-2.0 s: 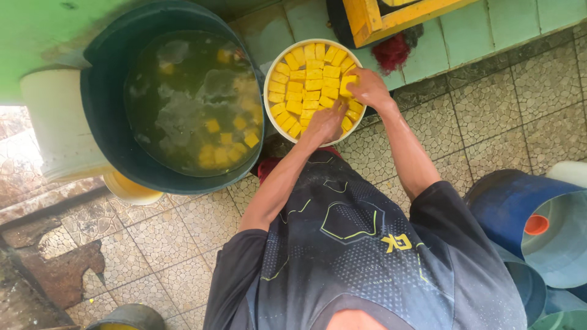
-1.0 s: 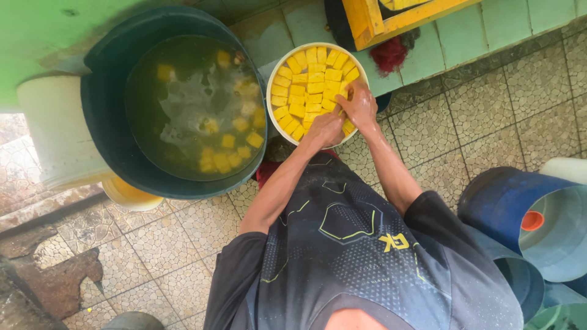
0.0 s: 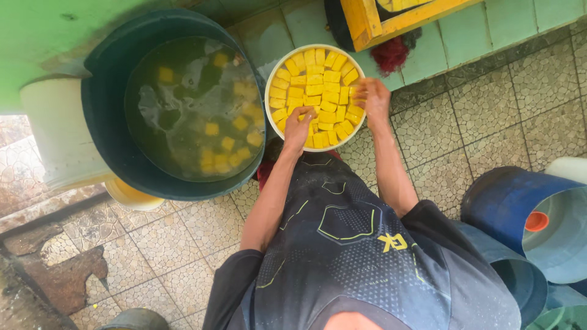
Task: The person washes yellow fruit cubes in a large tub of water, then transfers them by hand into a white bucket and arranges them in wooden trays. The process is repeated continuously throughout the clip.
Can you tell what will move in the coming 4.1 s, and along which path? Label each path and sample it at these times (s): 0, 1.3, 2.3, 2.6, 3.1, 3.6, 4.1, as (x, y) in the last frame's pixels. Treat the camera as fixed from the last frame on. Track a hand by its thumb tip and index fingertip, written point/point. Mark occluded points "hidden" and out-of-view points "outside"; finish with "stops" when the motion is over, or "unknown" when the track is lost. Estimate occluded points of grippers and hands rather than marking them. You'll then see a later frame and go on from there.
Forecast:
handful of yellow cubes: hidden hidden hidden (258, 142) (240, 107) outside outside
handful of yellow cubes: hidden hidden hidden hidden (235, 155) (229, 132) (323, 15)
left hand: (313, 112)/(313, 108) (223, 175)/(221, 171) (236, 151)/(233, 147) (242, 157)/(236, 154) (233, 145)/(229, 139) (227, 125)/(226, 116) (331, 14)/outside
right hand: (368, 81)/(361, 81) (369, 2)/outside (253, 144)/(252, 134) (246, 145)/(250, 139) (236, 110)/(229, 96) outside outside

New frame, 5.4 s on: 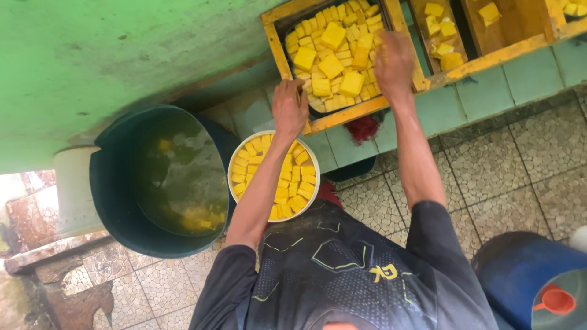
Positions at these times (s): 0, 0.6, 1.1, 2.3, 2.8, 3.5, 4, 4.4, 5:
small yellow cube: hidden (365, 42) (359, 68) (311, 119) (204, 197) hidden hidden hidden hidden
yellow cube: hidden hidden hidden hidden hidden hidden hidden (186, 213) (340, 60)
handful of yellow cubes: hidden hidden hidden hidden hidden hidden (181, 224) (168, 219) (189, 184)
left hand: (304, 94)/(302, 86) (242, 169)/(239, 163) (235, 185)/(232, 180) (218, 221)/(216, 217) (172, 245)/(169, 245) (183, 205)/(174, 202) (180, 207)/(177, 210) (168, 207)/(172, 206) (190, 184)/(190, 179)
right hand: (381, 47)/(384, 32) (362, 46)/(367, 33) (357, 69)/(365, 59) (316, 125)/(317, 111) (204, 202)/(202, 195) (206, 225)/(210, 224) (187, 232)/(195, 225) (172, 217)/(179, 208) (330, 60)/(346, 48)

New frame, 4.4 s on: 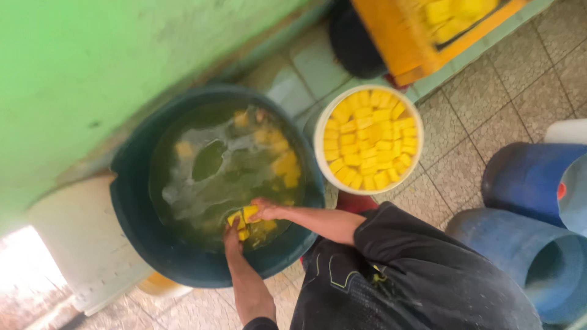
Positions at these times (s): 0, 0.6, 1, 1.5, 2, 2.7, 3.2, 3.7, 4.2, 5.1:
yellow cube: (251, 214) outside (436, 17) stops
handful of yellow cubes: (238, 224) (299, 165) (427, 16) outside outside hidden hidden hidden hidden hidden
left hand: (237, 209)/(236, 207) (302, 164)/(297, 159) (432, 16)/outside outside outside outside outside outside outside (227, 225)/(221, 224)
right hand: (245, 220)/(246, 209) outside outside outside outside outside outside outside outside (243, 222)/(239, 214)

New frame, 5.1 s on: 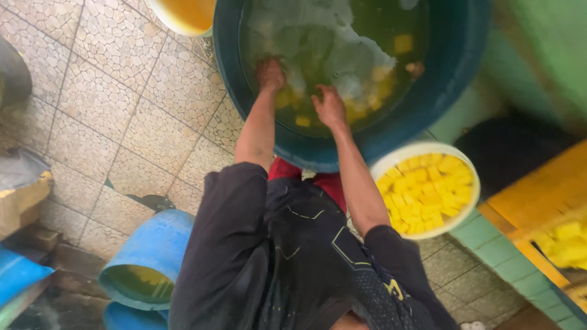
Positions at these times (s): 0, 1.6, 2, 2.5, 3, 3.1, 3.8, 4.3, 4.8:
yellow cube: hidden (423, 137) (573, 211) outside outside stops
left hand: (284, 70)/(279, 59) (422, 144)/(432, 115) (570, 217)/outside outside outside outside (346, 215)/(340, 210) (371, 230)/(368, 227) (370, 212)/(369, 208)
right hand: (313, 96)/(319, 86) outside outside outside outside outside outside outside outside

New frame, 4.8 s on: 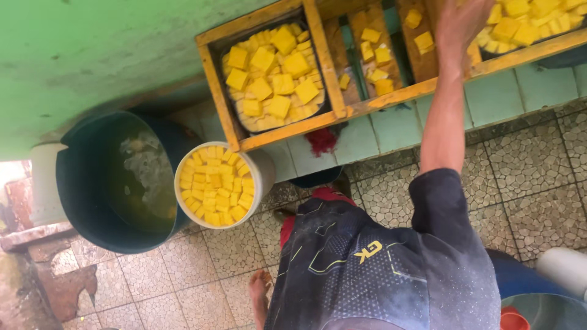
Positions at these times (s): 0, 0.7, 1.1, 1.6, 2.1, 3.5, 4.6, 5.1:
handful of yellow cubes: hidden hidden hidden hidden hidden (201, 217) (230, 71) (278, 59)
handful of yellow cubes: hidden hidden hidden hidden hidden (198, 207) (295, 125) (318, 106)
left hand: (262, 269)/(265, 265) (192, 303)/(192, 301) (166, 258)/(166, 256) (209, 220)/(208, 218) (216, 208)/(220, 208) (200, 217)/(205, 212) (233, 78)/(232, 68) (277, 65)/(271, 44)
right hand: outside (190, 191)/(188, 189) (149, 216)/(151, 212) (205, 201)/(201, 190) (222, 199)/(225, 195) (202, 205)/(207, 198) (316, 113)/(316, 104) (334, 94)/(338, 81)

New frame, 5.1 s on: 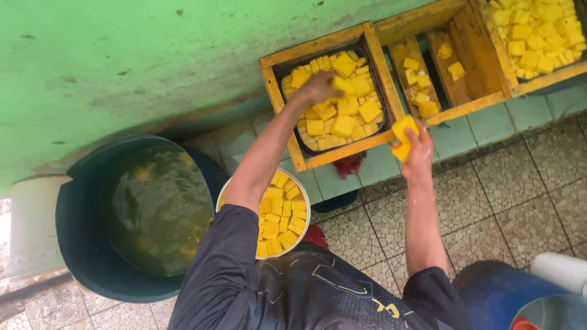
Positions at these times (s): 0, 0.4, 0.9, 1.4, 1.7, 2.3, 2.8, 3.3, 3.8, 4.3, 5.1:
handful of yellow cubes: (342, 87) (313, 108) (258, 166) (245, 205) (233, 216) (226, 222) (227, 221) (255, 195) (355, 145) (396, 163) (397, 168)
handful of yellow cubes: (404, 137) (351, 71) (329, 74) stops
small yellow cube: hidden hidden (386, 75) (372, 85) (363, 69) (359, 82) (353, 84) (358, 84) stops
left hand: (342, 93)/(335, 73) (319, 117)/(311, 105) (263, 170)/(261, 165) (250, 206)/(248, 197) (239, 217)/(237, 209) (231, 223)/(230, 213) (231, 221)/(229, 213) (261, 198)/(253, 186) (313, 142)/(301, 126) (318, 133)/(321, 117) (346, 121)/(355, 106)
right hand: (407, 126)/(409, 115) (351, 72)/(354, 59) (383, 49)/(380, 54) (366, 86)/(368, 79) (356, 76)/(360, 66) (356, 90)/(363, 71) (348, 90)/(357, 74) (302, 139)/(299, 134) (356, 151)/(358, 144) (397, 165)/(396, 160) (398, 169)/(398, 165)

